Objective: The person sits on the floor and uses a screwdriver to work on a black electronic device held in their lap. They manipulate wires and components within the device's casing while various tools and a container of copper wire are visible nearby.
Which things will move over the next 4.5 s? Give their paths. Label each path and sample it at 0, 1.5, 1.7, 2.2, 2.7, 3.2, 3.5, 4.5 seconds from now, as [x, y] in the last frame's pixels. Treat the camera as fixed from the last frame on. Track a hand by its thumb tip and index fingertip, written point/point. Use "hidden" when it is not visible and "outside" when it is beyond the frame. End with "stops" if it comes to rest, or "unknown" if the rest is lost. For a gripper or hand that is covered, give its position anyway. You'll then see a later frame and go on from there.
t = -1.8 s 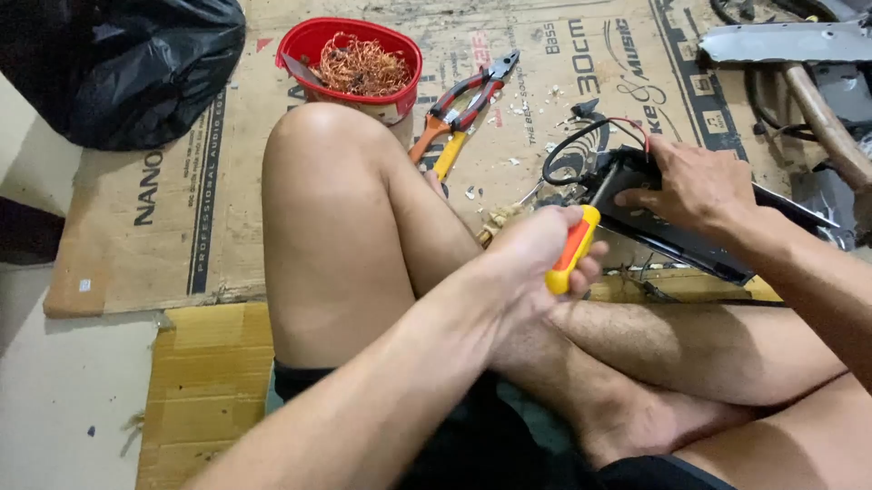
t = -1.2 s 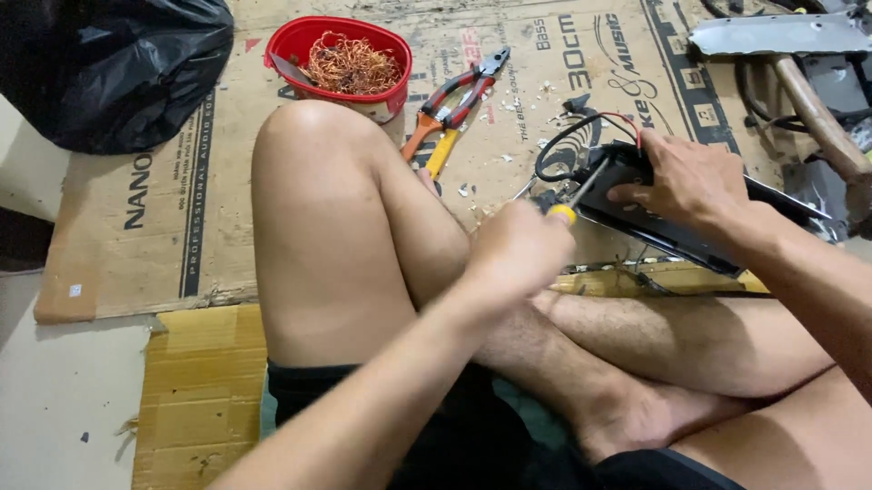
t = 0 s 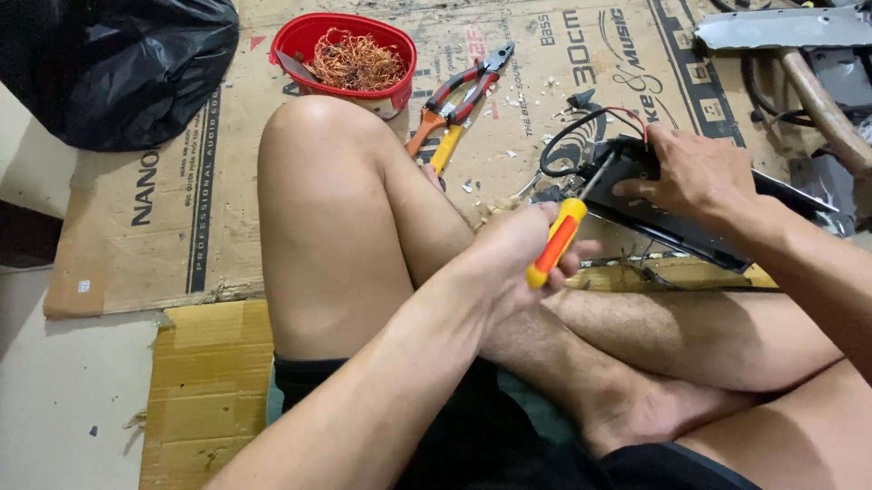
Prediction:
yellow and red screwdriver: [567, 223] [572, 233] [578, 211] [577, 241] [573, 230] [569, 238] [560, 228] [565, 219]
left hand: [547, 210]/[572, 223] [559, 214]/[592, 245] [599, 218]/[591, 246] [592, 214]/[587, 248] [573, 197]/[593, 210] [591, 205]/[589, 239] [556, 204]/[566, 236] [558, 197]/[574, 226]

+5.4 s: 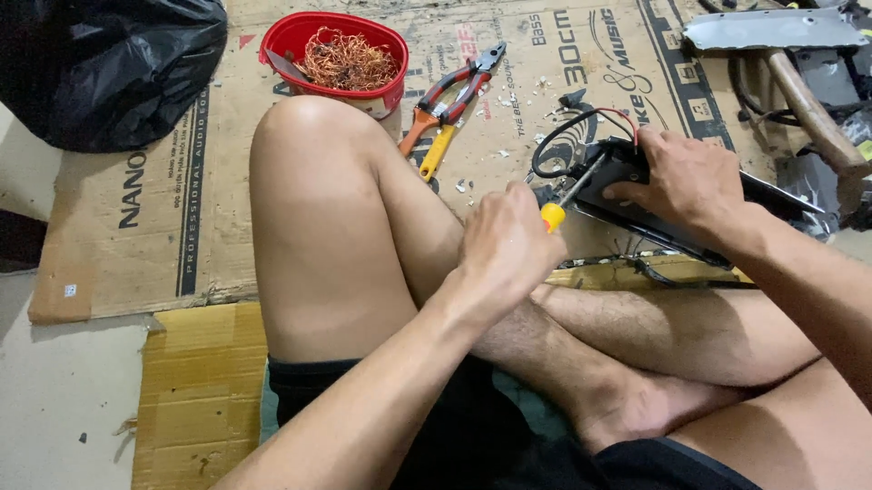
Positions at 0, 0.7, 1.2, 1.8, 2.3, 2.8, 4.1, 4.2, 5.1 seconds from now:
yellow and red screwdriver: [553, 214] [554, 230] [567, 242] [586, 240] [573, 255] [566, 216] [571, 223] [573, 223] [573, 184]
left hand: [549, 229]/[525, 221] [554, 211]/[562, 244] [571, 217]/[578, 243] [587, 214]/[613, 247] [582, 235]/[585, 246] [557, 237]/[543, 238] [567, 199]/[586, 224] [569, 194]/[600, 227] [546, 206]/[535, 217]
right hand: [605, 194]/[653, 153] [611, 194]/[652, 150] [606, 196]/[650, 149] [609, 196]/[647, 151] [605, 197]/[643, 149] [607, 195]/[647, 153] [605, 198]/[644, 152] [605, 199]/[644, 155] [601, 199]/[635, 157]

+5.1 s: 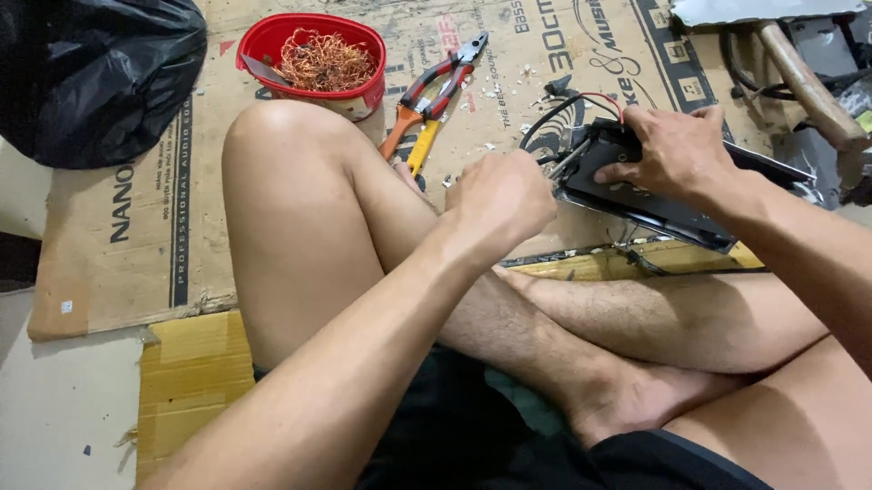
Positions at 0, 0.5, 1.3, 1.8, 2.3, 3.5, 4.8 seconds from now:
yellow and red screwdriver: [559, 170] [537, 171] [563, 165] [580, 162] [574, 140] [517, 139] [528, 111]
black electronic device with wires: [668, 186] [656, 191] [662, 194] [660, 193] [658, 191] [709, 104] [672, 177]
left hand: [531, 195]/[523, 207] [528, 193]/[507, 207] [537, 149]/[539, 150] [542, 194]/[527, 225] [517, 150]/[503, 155] [535, 143]/[560, 141] [375, 18]/[386, 35]
right hand: [596, 183]/[630, 137] [603, 185]/[625, 140] [604, 188]/[614, 142] [602, 182]/[609, 140] [603, 186]/[610, 141] [684, 117]/[628, 62] [636, 203]/[656, 141]

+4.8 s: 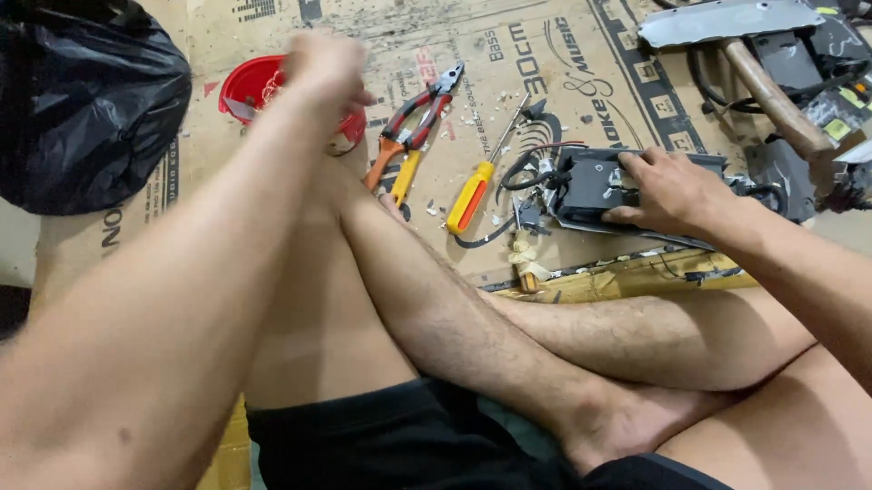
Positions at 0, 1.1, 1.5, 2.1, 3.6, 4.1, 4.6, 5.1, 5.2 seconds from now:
black electronic device with wires: [643, 192] [643, 216] [643, 218] [643, 228] [640, 233] [635, 233] [635, 244] stops
cable with tape-wrapped connector: [525, 259] [525, 259] [530, 216] hidden [531, 220] [534, 232] [515, 256] stops
left hand: [339, 62]/[352, 76] [533, 227]/[504, 236] [530, 226]/[523, 256] [553, 227]/[536, 235] [536, 243]/[532, 238] [538, 219]/[541, 225] [537, 226]/[529, 238] [531, 236]/[532, 242] [518, 243]/[517, 249]
right hand: [611, 218]/[626, 157] [594, 222]/[653, 151] [598, 228]/[648, 168] [580, 235]/[639, 186] [592, 220]/[640, 183] [584, 227]/[619, 180] [580, 255]/[595, 193] stops

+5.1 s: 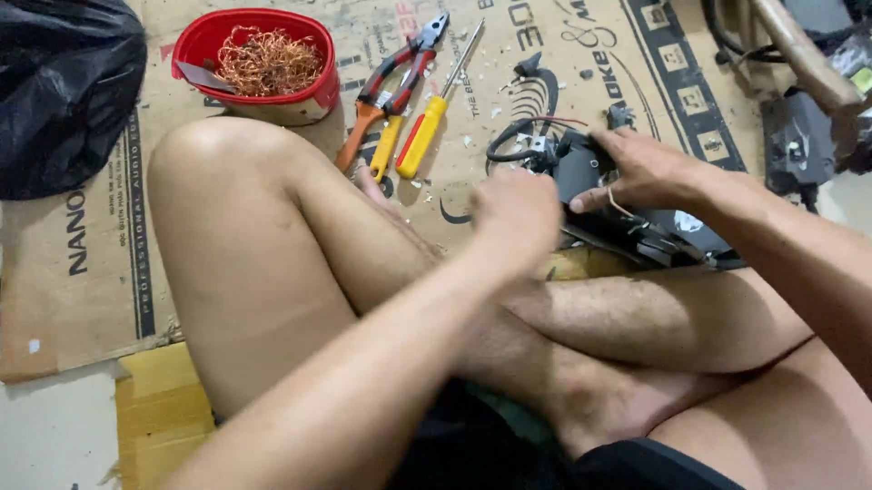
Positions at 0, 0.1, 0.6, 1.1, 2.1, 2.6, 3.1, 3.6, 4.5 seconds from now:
black electronic device with wires: [638, 201] [635, 203] [629, 202] [629, 193] [640, 192] [634, 188] [637, 186] [636, 184] [627, 189]
cable with tape-wrapped connector: [505, 222] [505, 222] [505, 222] [511, 209] [527, 204] [528, 210] [534, 201] [512, 215] hidden
left hand: [522, 201]/[524, 207] [508, 209]/[507, 216] [507, 205]/[523, 201] [494, 213]/[484, 212] [542, 217]/[522, 209] [547, 206]/[531, 238] [558, 219]/[541, 239] [547, 217]/[539, 230] [525, 195]/[515, 208]
right hand: [572, 214]/[591, 141] [570, 216]/[590, 141] [568, 217]/[589, 144] [562, 207]/[599, 142] [572, 208]/[606, 145] [566, 192]/[611, 144] [575, 192]/[618, 144] [575, 185]/[619, 131] [573, 194]/[630, 142]

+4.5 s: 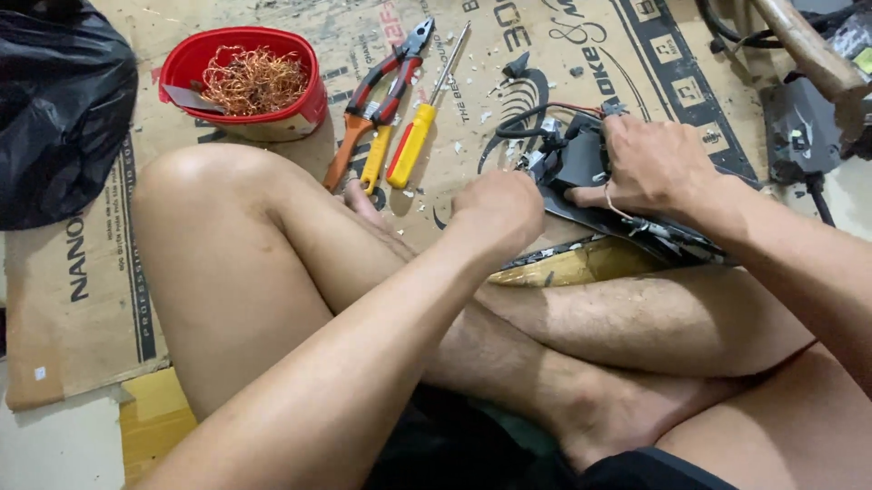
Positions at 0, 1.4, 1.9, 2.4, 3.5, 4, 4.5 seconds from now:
cable with tape-wrapped connector: hidden [514, 189] [513, 195] [509, 207] [507, 221] [508, 223] [501, 201]
left hand: [520, 200]/[511, 213] [540, 206]/[537, 223] [505, 203]/[492, 212] [511, 218]/[527, 211] [506, 207]/[520, 198] [509, 210]/[513, 223] [512, 234]/[516, 235]
right hand: [571, 195]/[627, 140] [580, 190]/[628, 144] [573, 214]/[622, 163] [574, 213]/[605, 151] [571, 210]/[604, 149] [577, 215]/[618, 155] [577, 214]/[624, 158]

